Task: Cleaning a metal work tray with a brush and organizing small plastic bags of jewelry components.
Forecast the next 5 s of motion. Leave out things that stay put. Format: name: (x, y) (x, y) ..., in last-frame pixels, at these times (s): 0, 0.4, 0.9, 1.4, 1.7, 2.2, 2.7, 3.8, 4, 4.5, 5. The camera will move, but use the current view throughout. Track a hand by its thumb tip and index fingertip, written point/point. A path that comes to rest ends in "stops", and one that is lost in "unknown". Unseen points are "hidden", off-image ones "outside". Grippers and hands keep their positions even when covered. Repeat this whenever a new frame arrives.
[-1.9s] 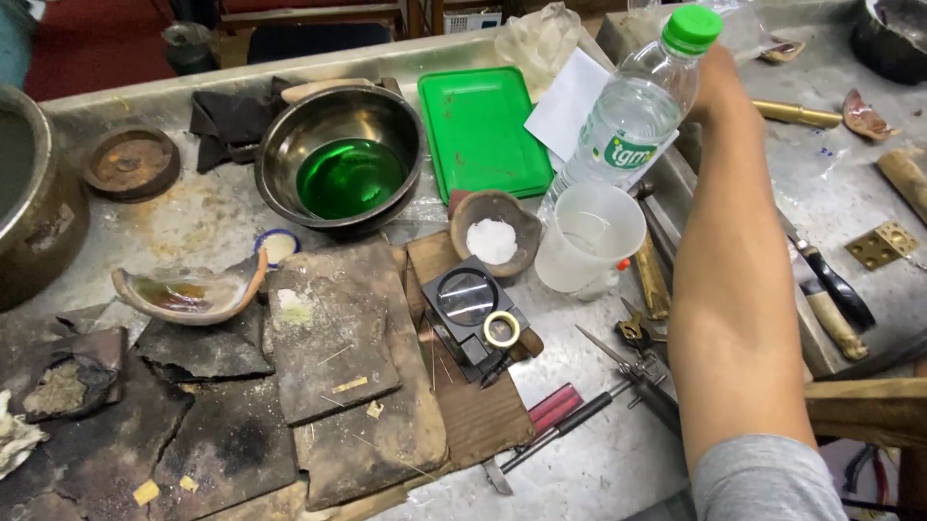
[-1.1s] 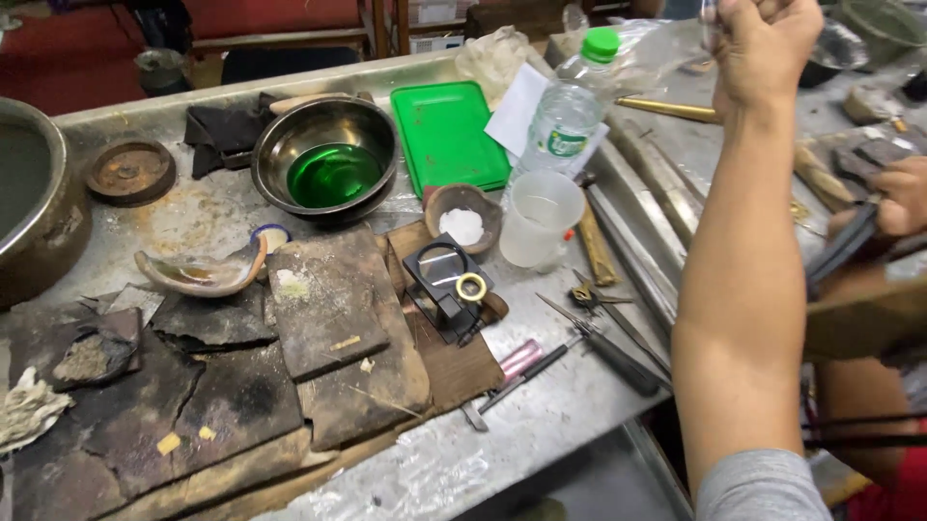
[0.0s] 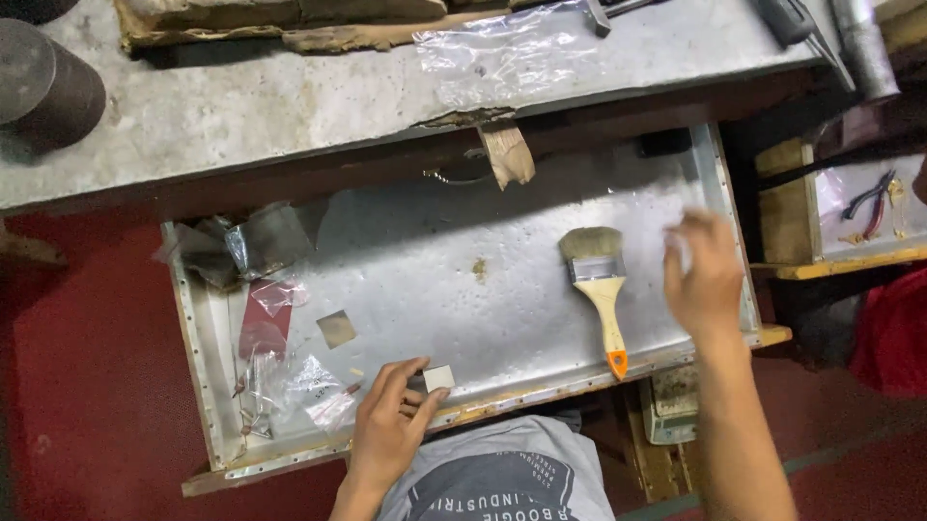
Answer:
paintbrush with orange-tipped handle: (601, 291) (584, 284) (515, 329) (525, 325) (540, 289) (522, 295) (497, 313) (521, 328) (569, 316) (569, 318) (487, 348)
small folded metal scoop: (436, 379) (406, 325) (384, 308) (366, 302) (377, 302) (380, 303) (371, 297) (428, 303) (445, 298) (473, 287) (459, 289)
clear plastic bag: (669, 195) (652, 216) (631, 240) stops
left hand: (443, 398)/(427, 360) (413, 347)/(398, 310) (387, 329)/(369, 296) (368, 322)/(351, 295) (378, 321)/(360, 293) (380, 321)/(362, 293) (371, 313)/(355, 289) (428, 318)/(420, 294) (442, 309)/(439, 291) (468, 294)/(467, 281) (466, 294)/(471, 279)
right hand: (661, 251)/(657, 233) (603, 285)/(564, 261) (516, 298)/(488, 278) (525, 310)/(490, 297) (567, 268)/(519, 240) (531, 257)/(509, 242) (477, 309)/(474, 299) (520, 305)/(499, 296) (553, 290)/(547, 277) (555, 287)/(561, 265) (494, 331)/(492, 290)

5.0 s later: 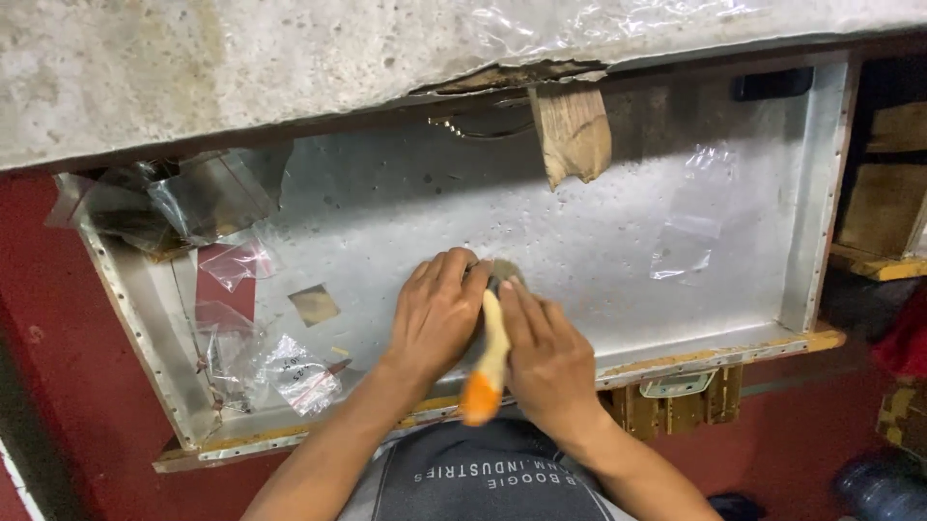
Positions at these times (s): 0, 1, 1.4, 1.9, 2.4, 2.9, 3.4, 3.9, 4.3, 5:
paintbrush with orange-tipped handle: (494, 327) (577, 328) (599, 262) (500, 236) (503, 388) (556, 341) (639, 311) (575, 337) (527, 350) (504, 349)
small folded metal scoop: (469, 282) (433, 291) (422, 294) (367, 285) (386, 278) (416, 295) (449, 302) (489, 282) (487, 282) (478, 285)
left hand: (478, 282)/(485, 264) (425, 304)/(420, 285) (415, 305)/(409, 286) (364, 301)/(347, 280) (381, 294)/(367, 271) (413, 308)/(402, 288) (448, 314)/(441, 298) (483, 292)/(478, 280) (479, 292)/(475, 280) (461, 293)/(468, 279)
right hand: (508, 331)/(513, 289) (546, 312)/(544, 284) (599, 254)/(606, 228) (485, 223)/(473, 210) (494, 383)/(495, 375) (565, 349)/(553, 351) (611, 319)/(602, 295) (574, 321)/(571, 296) (517, 332)/(523, 308) (499, 330)/(506, 305)

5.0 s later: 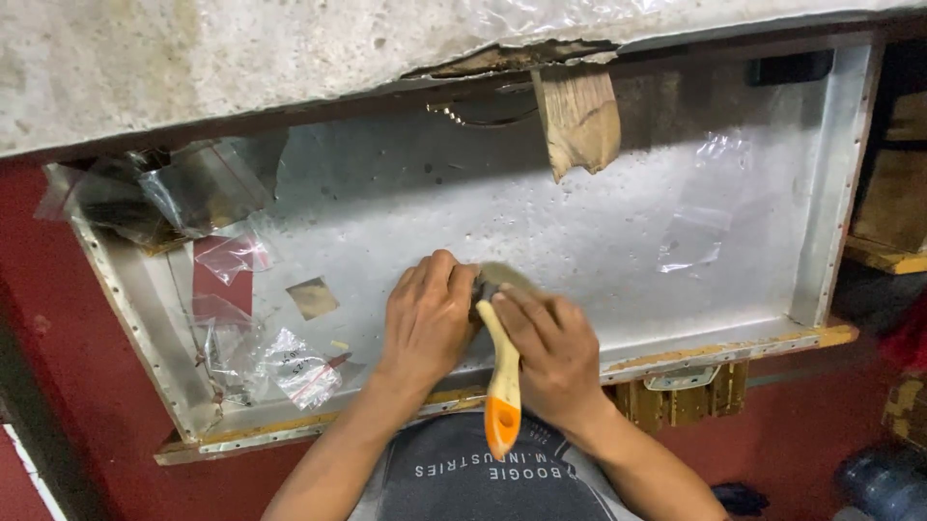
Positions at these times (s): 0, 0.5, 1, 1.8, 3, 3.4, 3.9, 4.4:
paintbrush with orange-tipped handle: (504, 344) (530, 350) (502, 346) (588, 323) stops
small folded metal scoop: (477, 279) (470, 281) (459, 288) (446, 293) stops
clear plastic bag: (701, 205) (701, 205) (701, 205) (701, 205) (462, 301) (482, 290) (459, 300) (430, 243)
left hand: (460, 287)/(467, 273) (459, 294)/(456, 283) (462, 300)/(447, 283) (457, 338)/(467, 332) (450, 338)/(446, 310) (401, 340)/(414, 335) (398, 336)/(392, 313) (425, 357)/(416, 343)
right hand: (499, 325)/(505, 300) (512, 329)/(521, 299) (494, 327)/(497, 303) (654, 314)/(615, 281) (577, 385)/(522, 267) (561, 282)/(538, 324) (504, 328)/(494, 311) (453, 316)/(455, 329)

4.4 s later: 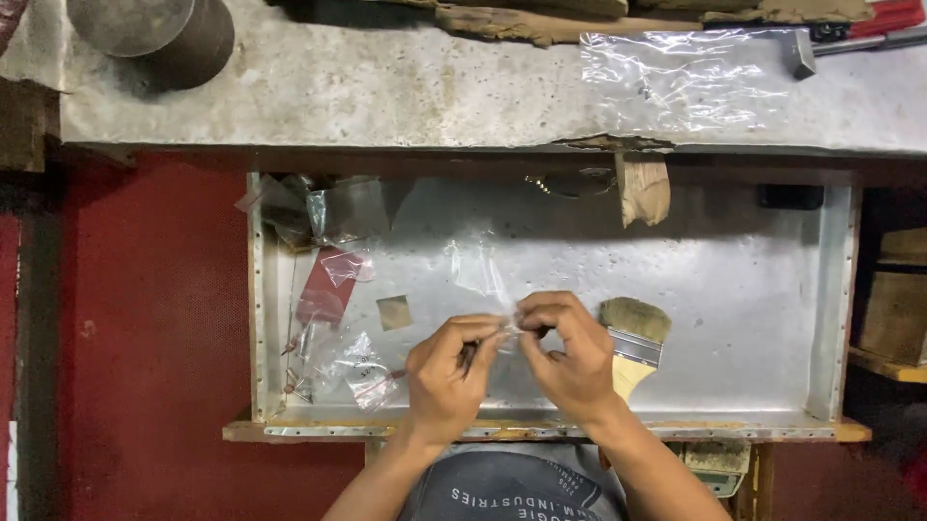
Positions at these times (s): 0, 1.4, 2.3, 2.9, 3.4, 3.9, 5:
clear plastic bag: (490, 289) (530, 336) (552, 353) (532, 370) (546, 365) (547, 362) (751, 282)
left hand: (504, 341)/(500, 329) (521, 357)/(513, 323) (527, 367)/(525, 341) (517, 383)/(523, 334) (517, 408)/(519, 335) (521, 382)/(519, 349) (362, 284)/(342, 259)
right hand: (526, 318)/(530, 325) (537, 325)/(540, 326) (547, 341)/(559, 333) (548, 383)/(548, 379) (575, 366)/(574, 374) (555, 365)/(541, 361) (768, 298)/(787, 302)

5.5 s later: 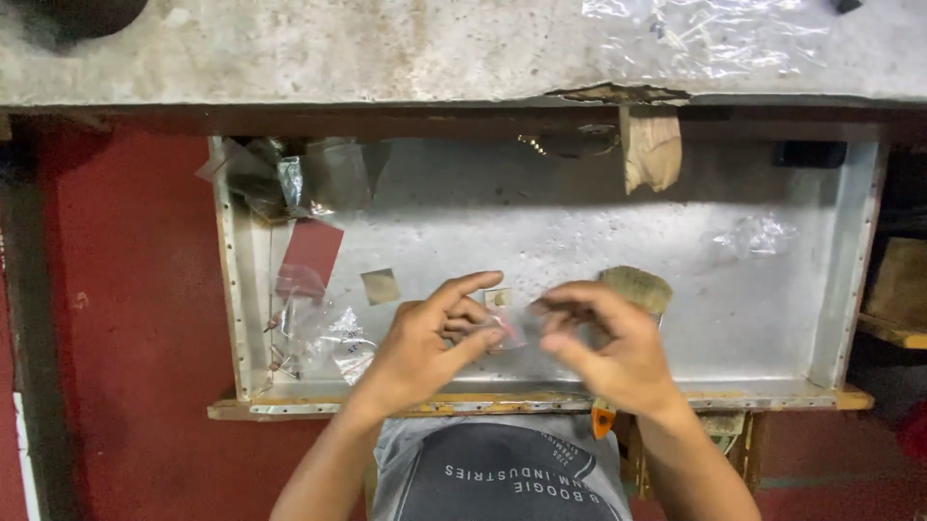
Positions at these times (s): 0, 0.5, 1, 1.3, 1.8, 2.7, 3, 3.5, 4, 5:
clear plastic bag: (756, 236) (756, 236) (756, 236) (756, 236) (756, 236) (756, 236) (756, 236) (756, 236) (595, 301) (530, 305)
small zip bag with red stripe: (507, 329) (518, 311) (526, 311) (508, 329) (524, 314) (513, 325) (522, 320) (424, 276) (324, 231) (324, 231)
left hand: (492, 335)/(495, 276) (488, 304)/(495, 291) (509, 328)/(495, 277) (523, 345)/(526, 295) (515, 328)/(527, 291) (511, 348)/(515, 315) (510, 348)/(508, 287) (378, 263)/(334, 205) (560, 313)/(551, 258) (519, 316)/(515, 296)
right hand: (545, 335)/(555, 293) (546, 313)/(559, 283) (527, 310)/(521, 308) (520, 318)/(531, 337) (551, 323)/(535, 314) (541, 340)/(524, 329) (559, 326)/(541, 320) (803, 257)/(823, 241) (631, 294)/(639, 299) (548, 301)/(557, 288)

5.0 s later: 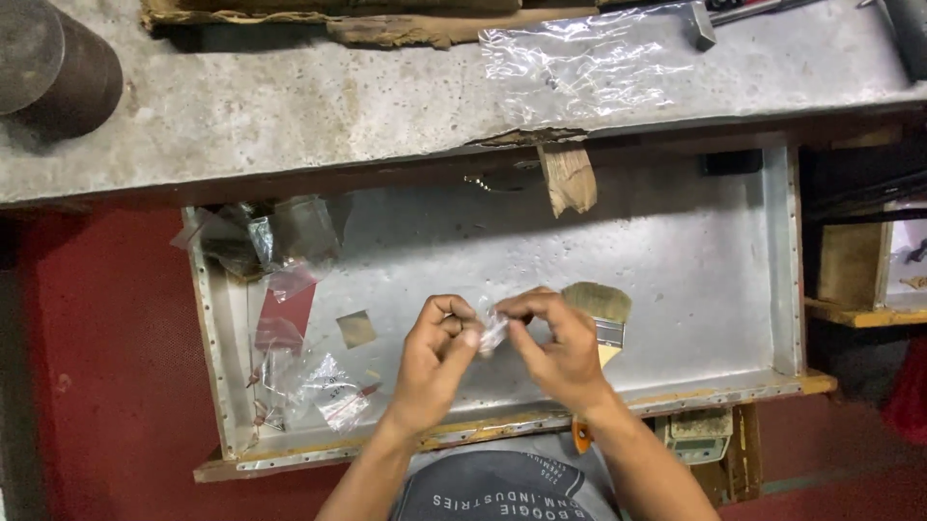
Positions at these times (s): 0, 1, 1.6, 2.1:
clear plastic bag: (491, 329) (494, 327) (478, 342) (485, 338)
left hand: (480, 340)/(475, 322) (487, 332)/(476, 325) (461, 353)/(464, 301) (484, 358)/(474, 313)
right hand: (508, 323)/(513, 310) (501, 331)/(515, 329) (501, 331)/(490, 322) (500, 320)/(498, 316)

